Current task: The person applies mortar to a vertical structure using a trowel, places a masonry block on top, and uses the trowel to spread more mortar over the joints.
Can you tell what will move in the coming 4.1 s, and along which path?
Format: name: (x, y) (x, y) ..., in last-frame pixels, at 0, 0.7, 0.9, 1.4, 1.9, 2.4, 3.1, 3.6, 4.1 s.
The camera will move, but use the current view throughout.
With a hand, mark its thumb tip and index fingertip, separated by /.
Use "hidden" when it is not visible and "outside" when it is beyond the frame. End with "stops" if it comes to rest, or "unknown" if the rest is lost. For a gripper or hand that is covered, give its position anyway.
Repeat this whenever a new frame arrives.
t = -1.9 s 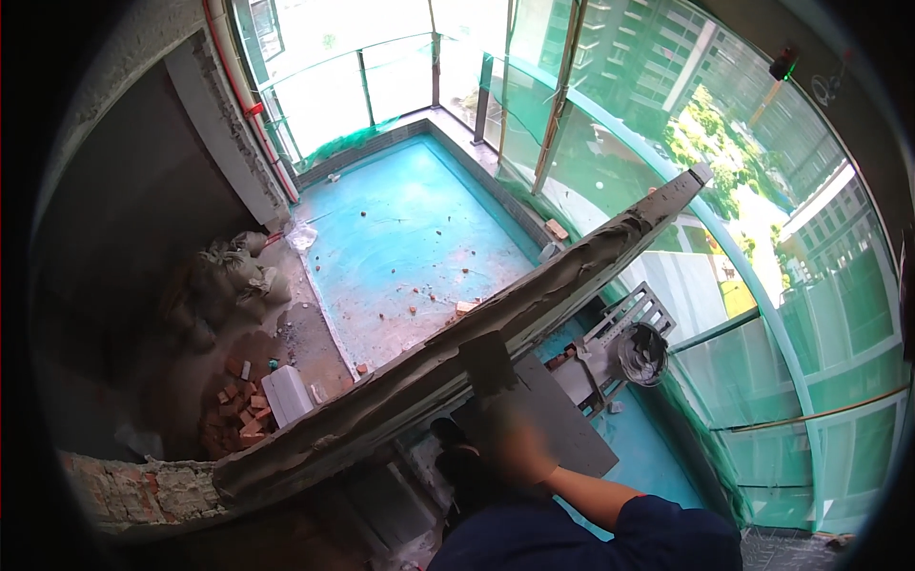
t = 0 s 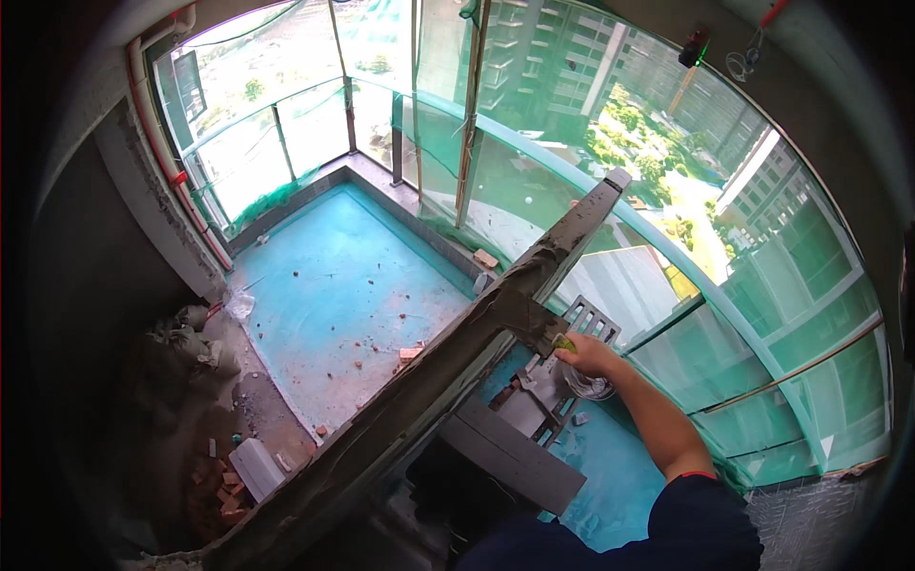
trowel with yellow-green handle: (535, 325) (567, 283) (566, 286) (573, 283) (581, 269) (593, 248) (563, 290) (587, 265) (594, 303)
left hand: outside outside outside (359, 549)/(363, 547) (371, 533)/(372, 533) (368, 532)/(370, 532) (356, 522)/(358, 521) (356, 531)/(358, 529) (370, 553)/(373, 553)
right hand: (557, 354)/(565, 347) (582, 300)/(586, 314) (584, 304)/(588, 318) (582, 311)/(598, 310) (596, 289)/(602, 288) (606, 262)/(608, 281) (568, 316)/(570, 321) (594, 284)/(586, 293) (606, 320)/(590, 329)

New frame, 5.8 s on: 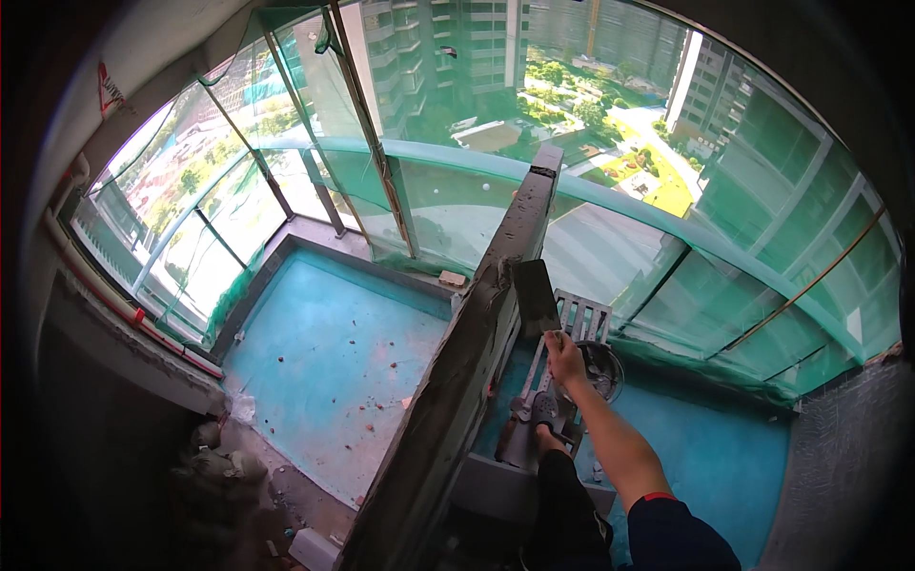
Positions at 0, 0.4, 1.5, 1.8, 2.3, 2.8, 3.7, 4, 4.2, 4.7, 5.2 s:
trowel with yellow-green handle: (538, 304) (533, 285) (522, 287) (495, 283) (534, 230) (450, 307) (519, 314) (500, 335) (518, 289) (522, 283) (496, 310)
left hand: outside outside outside outside outside outside outside outside outside outside outside/(395, 570)
right hand: (550, 336)/(551, 340) (556, 303)/(566, 293) (534, 294)/(557, 301) (505, 283)/(524, 283) (538, 225)/(546, 231) (473, 290)/(476, 302) (547, 305)/(549, 316) (528, 342)/(529, 337) (539, 300)/(544, 296) (543, 290)/(548, 288) (524, 340)/(521, 335)

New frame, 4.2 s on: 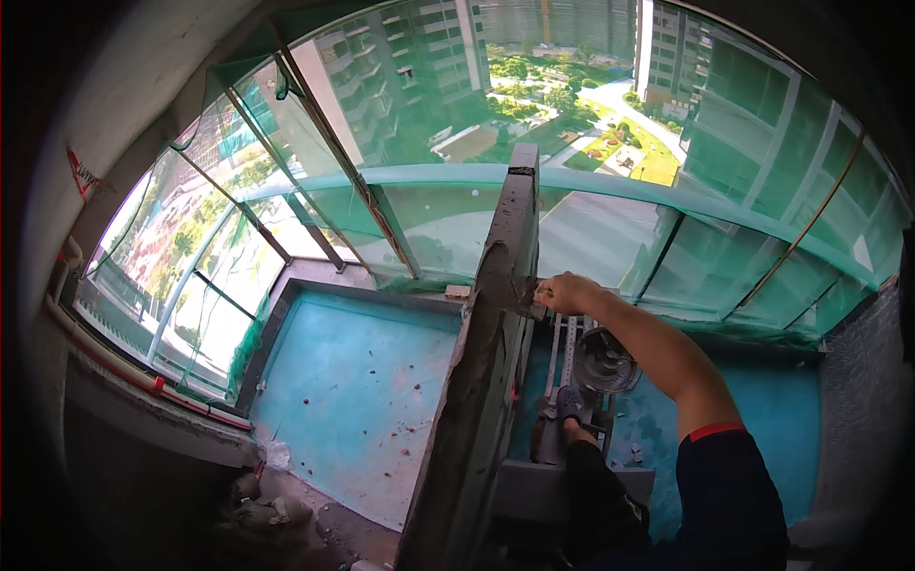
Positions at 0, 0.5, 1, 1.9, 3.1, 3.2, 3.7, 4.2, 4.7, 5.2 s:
trowel with yellow-green handle: (518, 293) (520, 287) (499, 319) (532, 305) (606, 368) stops
left hand: outside outside outside outside outside outside outside outside (521, 568)/outside (540, 562)/(542, 563)
right hand: (537, 302)/(542, 296) (539, 291)/(545, 287) (531, 342)/(528, 337) (554, 313)/(552, 321) (650, 393)/(652, 399) (644, 415)/(648, 419) (642, 448)/(643, 448) (686, 488)/(687, 487) (605, 481)/(606, 475) (707, 485)/(707, 484)

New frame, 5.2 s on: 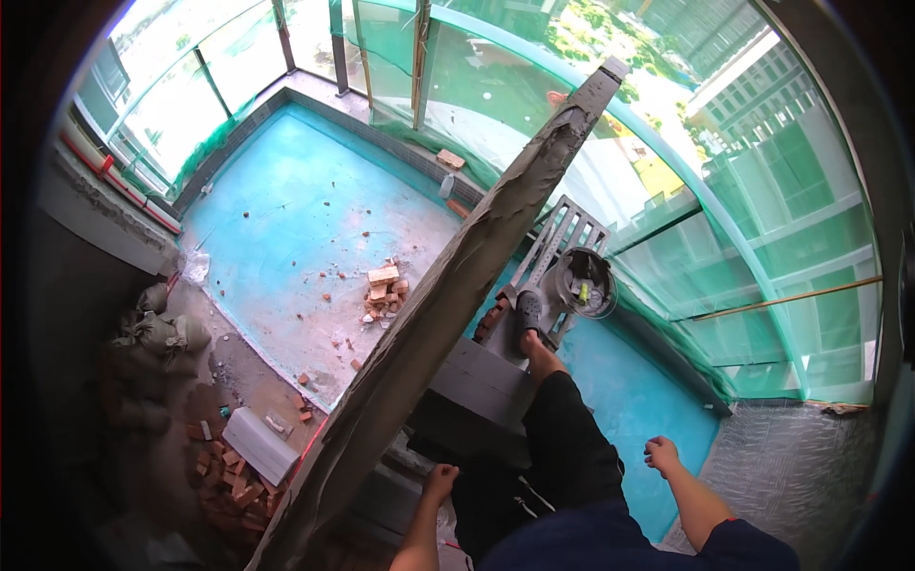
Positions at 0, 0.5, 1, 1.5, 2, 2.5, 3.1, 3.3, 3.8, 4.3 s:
gray masonry block: (475, 395) (475, 395) (503, 410) (505, 393) (564, 397) (572, 394) (531, 400) (524, 397) (527, 383) (515, 360)
left hand: (456, 465)/(455, 467) (403, 462)/(400, 460) (451, 390)/(431, 374) (462, 357)/(435, 349) (507, 376)/(472, 372) (513, 364)/(497, 355) (529, 365)/(520, 342) (526, 357)/(519, 333) (528, 359)/(515, 333) (526, 386)/(490, 369)
right hand: (647, 445)/(645, 444) (621, 432)/(622, 433) (589, 421)/(592, 436) (586, 413)/(582, 430) (655, 416)/(660, 432) (614, 412)/(635, 413) (526, 414)/(541, 378) (528, 414)/(542, 375) (618, 353)/(620, 357) (568, 303)/(575, 308)

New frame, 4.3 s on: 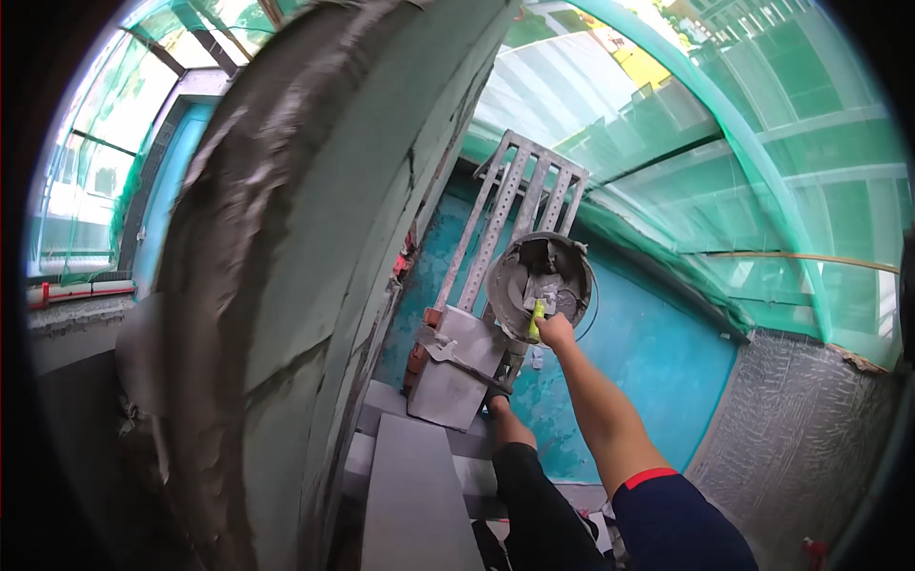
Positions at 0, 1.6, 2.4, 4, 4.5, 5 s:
trowel with yellow-green handle: (540, 304) (552, 410) outside (490, 511) (613, 360) (534, 328)
gray masonry block: (415, 502) (421, 538) (421, 542) (425, 533) (420, 518) (413, 520)
left hand: outside outside/(355, 566) (378, 551)/(367, 536) (375, 544)/(366, 529) (365, 567)/(355, 552) outside
right hand: (528, 324)/(542, 323) (583, 465)/(576, 455) outside (541, 508)/(553, 505) (611, 379)/(622, 377) (545, 349)/(561, 348)

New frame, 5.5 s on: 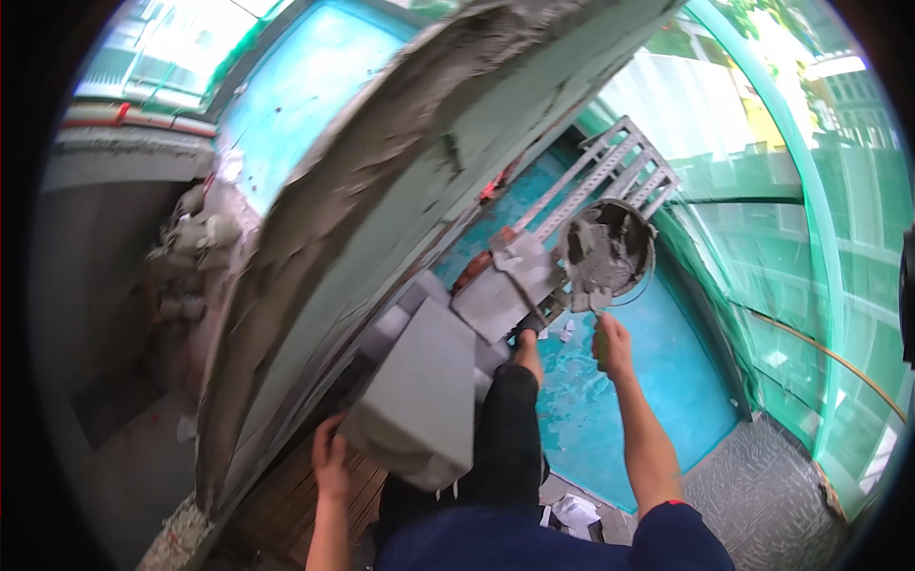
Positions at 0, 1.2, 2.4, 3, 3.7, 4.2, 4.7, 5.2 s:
trowel with yellow-green handle: (590, 280) (503, 422) (407, 453) (440, 477) (511, 439) (498, 447) (441, 438) (622, 369)
gray masonry block: (417, 400) (413, 408) (437, 361) (428, 355) (448, 370) (425, 375) (442, 364) (462, 357)
left hand: (339, 436)/(340, 419) (374, 401)/(372, 383) (343, 403)/(354, 411) (356, 412)/(365, 415) (352, 395)/(362, 398) (378, 401)/(387, 399) (356, 422)/(369, 422) (367, 423)/(374, 419)
right hand: (604, 319)/(597, 333) (541, 456)/(551, 467) (414, 493)/(446, 481) (487, 529)/(513, 540) (533, 488)/(547, 483) (540, 492)/(556, 485) (492, 475)/(482, 467) (639, 396)/(631, 419)

